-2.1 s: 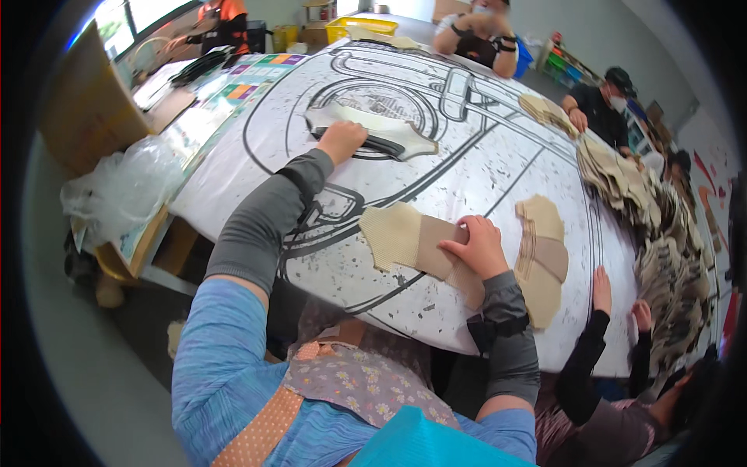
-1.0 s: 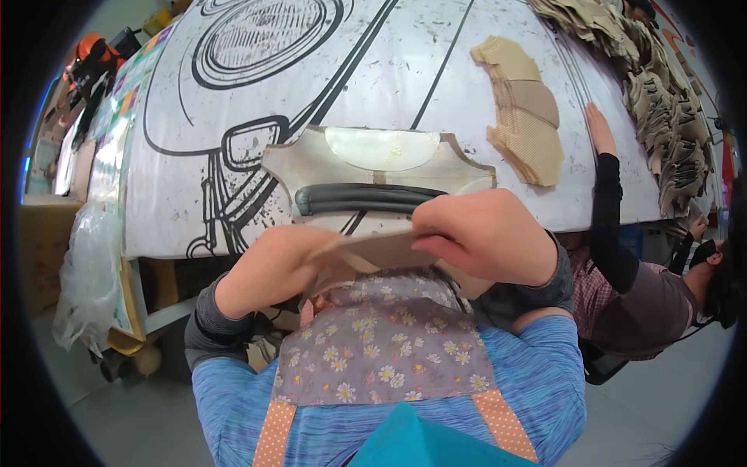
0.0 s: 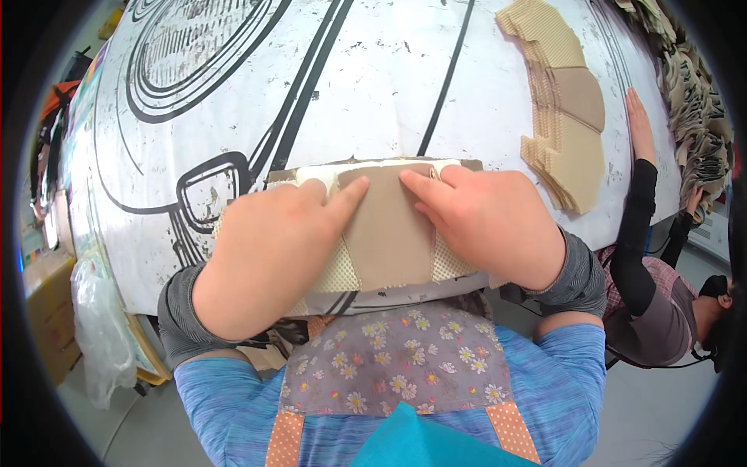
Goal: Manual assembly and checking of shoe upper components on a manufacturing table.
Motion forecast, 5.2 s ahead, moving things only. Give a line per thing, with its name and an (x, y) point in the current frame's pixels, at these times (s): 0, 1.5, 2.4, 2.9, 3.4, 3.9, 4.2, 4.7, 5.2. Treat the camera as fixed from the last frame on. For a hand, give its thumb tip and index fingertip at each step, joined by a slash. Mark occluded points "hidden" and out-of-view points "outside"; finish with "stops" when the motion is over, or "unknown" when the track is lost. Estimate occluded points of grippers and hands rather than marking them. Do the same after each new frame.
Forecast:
beige mesh lining with brown center panel: (388, 228) (365, 223) (405, 277) (412, 273) (427, 275) (433, 287) (418, 289) (419, 281) (413, 287)
shoe upper with black padded collar: (385, 169) (443, 195) (472, 230) (472, 232) (463, 247) (465, 262) (420, 299) (417, 290) (405, 289)
left hand: (312, 220)/(355, 182) (371, 180)/(363, 148) (390, 251)/(425, 209) (412, 248)/(415, 215) (416, 260)/(424, 225) (413, 270)/(422, 240) (366, 270)/(400, 234) (366, 228)/(361, 191) (382, 239)/(364, 227)
right hand: (440, 207)/(416, 175) (417, 206)/(394, 161) (451, 258)/(455, 259) (453, 247)/(476, 250) (493, 244)/(517, 237) (506, 244)/(531, 231) (511, 280)/(518, 259) (428, 255)/(438, 227) (421, 258)/(422, 238)

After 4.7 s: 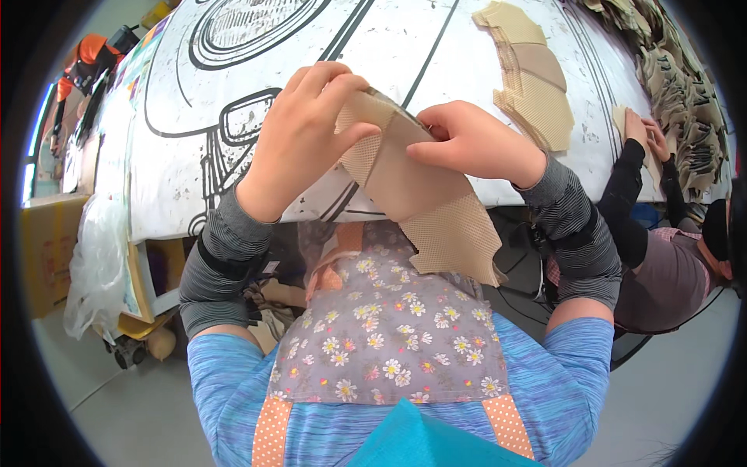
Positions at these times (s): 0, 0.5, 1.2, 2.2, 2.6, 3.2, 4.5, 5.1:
beige mesh lining with brown center panel: (409, 177) (403, 186) (397, 186) (398, 190) (399, 187) (388, 164) (394, 225) (389, 228)
shoe upper with black padded collar: (406, 180) (395, 180) (393, 181) (395, 190) (397, 188) (385, 168) (386, 230) (381, 233)
left hand: (367, 123)/(366, 78) (379, 137)/(366, 118) (375, 141)/(378, 130) (359, 113)/(344, 103) (349, 103)/(331, 101) (343, 88)/(340, 64) (370, 250)/(383, 226) (376, 249)/(386, 226)
right hand: (416, 151)/(426, 145) (409, 152)/(413, 150) (402, 157)/(399, 151) (399, 149)/(391, 137) (399, 154)/(393, 144) (402, 136)/(403, 136) (362, 150)/(359, 127) (344, 168)/(340, 157)

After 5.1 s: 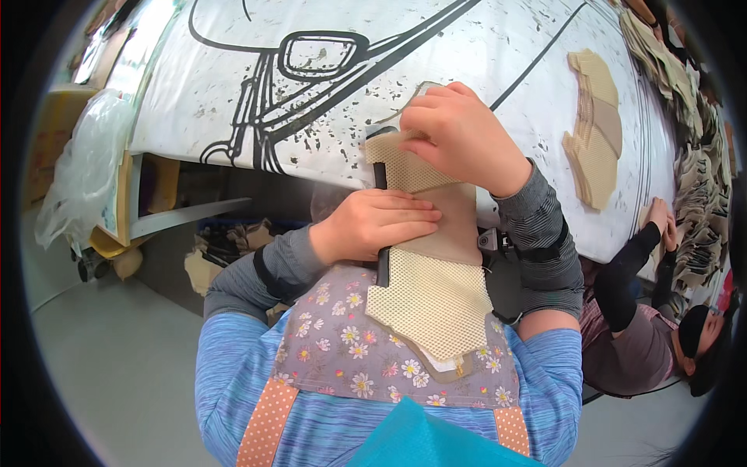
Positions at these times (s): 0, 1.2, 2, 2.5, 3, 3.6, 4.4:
beige mesh lining with brown center panel: (434, 224) (435, 225) (435, 221) (438, 212) (443, 209) (494, 222) (484, 224)
shoe upper with black padded collar: (425, 226) (426, 228) (426, 224) (429, 214) (433, 211) (484, 227) (475, 229)
left hand: (412, 240)/(430, 222) (413, 244)/(431, 225) (399, 197)/(427, 160) (401, 199)/(425, 157) (401, 194)/(421, 154) (444, 220)/(466, 153) (449, 164)/(460, 115)
right hand: (409, 148)/(410, 134) (393, 143)/(403, 136) (428, 112)/(444, 105) (430, 106)/(437, 78) (442, 133)/(445, 89) (513, 231)/(512, 207) (515, 226)/(508, 212)

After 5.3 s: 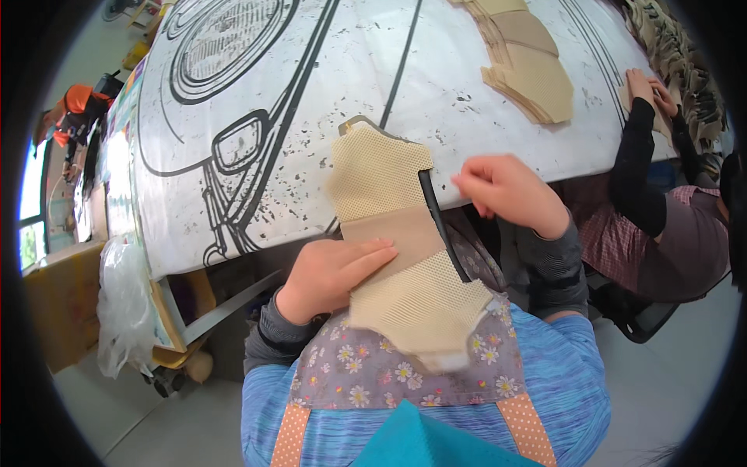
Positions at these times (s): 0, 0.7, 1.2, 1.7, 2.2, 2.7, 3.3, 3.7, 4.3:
left hand: (373, 275)/(392, 248) (332, 171)/(334, 166) (348, 152)/(333, 161) (350, 152)/(332, 158) (370, 159)/(354, 125) (411, 235)/(408, 164) (382, 177)/(374, 122) (381, 200)/(365, 135) (390, 241)/(397, 182)
right hand: (455, 180)/(467, 196) (411, 203)/(421, 202) (426, 158)/(438, 170) (422, 171)/(415, 154) (435, 179)/(413, 158) (451, 174)/(427, 140) (425, 192)/(410, 155) (432, 198)/(411, 171) (434, 192)/(410, 169)

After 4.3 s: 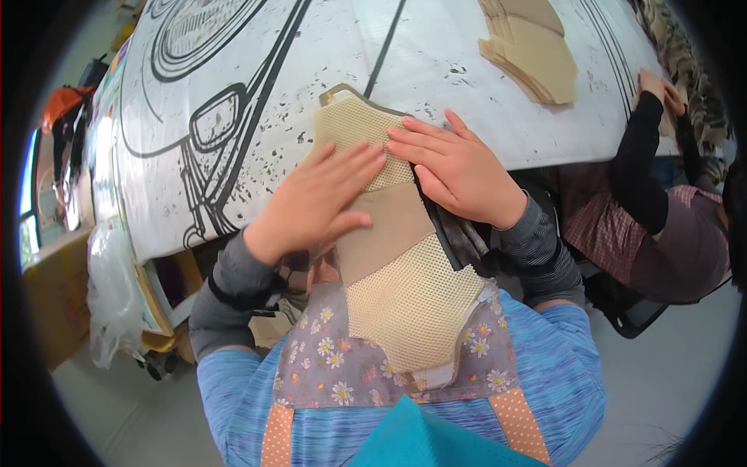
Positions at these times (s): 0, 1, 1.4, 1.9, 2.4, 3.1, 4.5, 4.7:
beige mesh lining with brown center panel: (385, 231) (387, 227) (380, 217) (334, 128) (310, 182) (202, 255) (278, 314) (277, 314)
shoe upper with black padded collar: (394, 229) (396, 223) (389, 215) (392, 115) (319, 178) (204, 249) (279, 312) (279, 311)
shoe upper with black padded collar: hidden hidden hidden (217, 31) (217, 31) (203, 21) outside outside
left hand: (372, 221)/(381, 158) (414, 201)/(414, 122) (342, 172)/(317, 115) (363, 211)/(355, 204) (290, 209)/(320, 203) (226, 281)/(216, 267) (306, 327)/(294, 322) (313, 330)/(299, 322)
right hand: (421, 170)/(395, 145) (419, 201)/(406, 195) (423, 214)/(405, 212) (412, 169)/(405, 153) (358, 182)/(326, 180) (249, 7)/(258, 2) outside (521, 0)/outside

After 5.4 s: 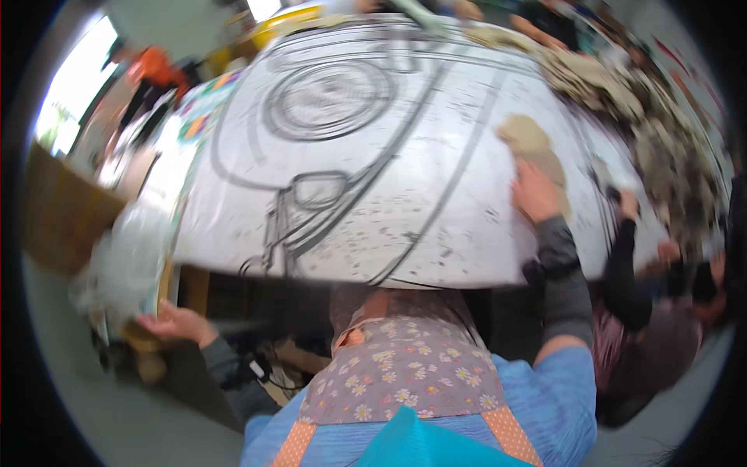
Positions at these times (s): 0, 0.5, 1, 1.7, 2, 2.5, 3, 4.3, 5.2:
beige mesh lining with brown center panel: (539, 167) (538, 169) (533, 128) (412, 196) (409, 204) stops
left hand: (159, 299)/(140, 312) (309, 156)/(296, 122) (333, 137)/(338, 133) (377, 178)/(375, 159) (385, 186)/(382, 173) (383, 178)/(380, 173) (382, 174)/(380, 171) (379, 170)/(378, 169) (378, 169)/(378, 167)
right hand: (514, 183)/(520, 167) (522, 175)/(533, 168) (537, 137)/(535, 130) (439, 195)/(448, 180) (429, 188)/(436, 175) (430, 189)/(445, 181) stops

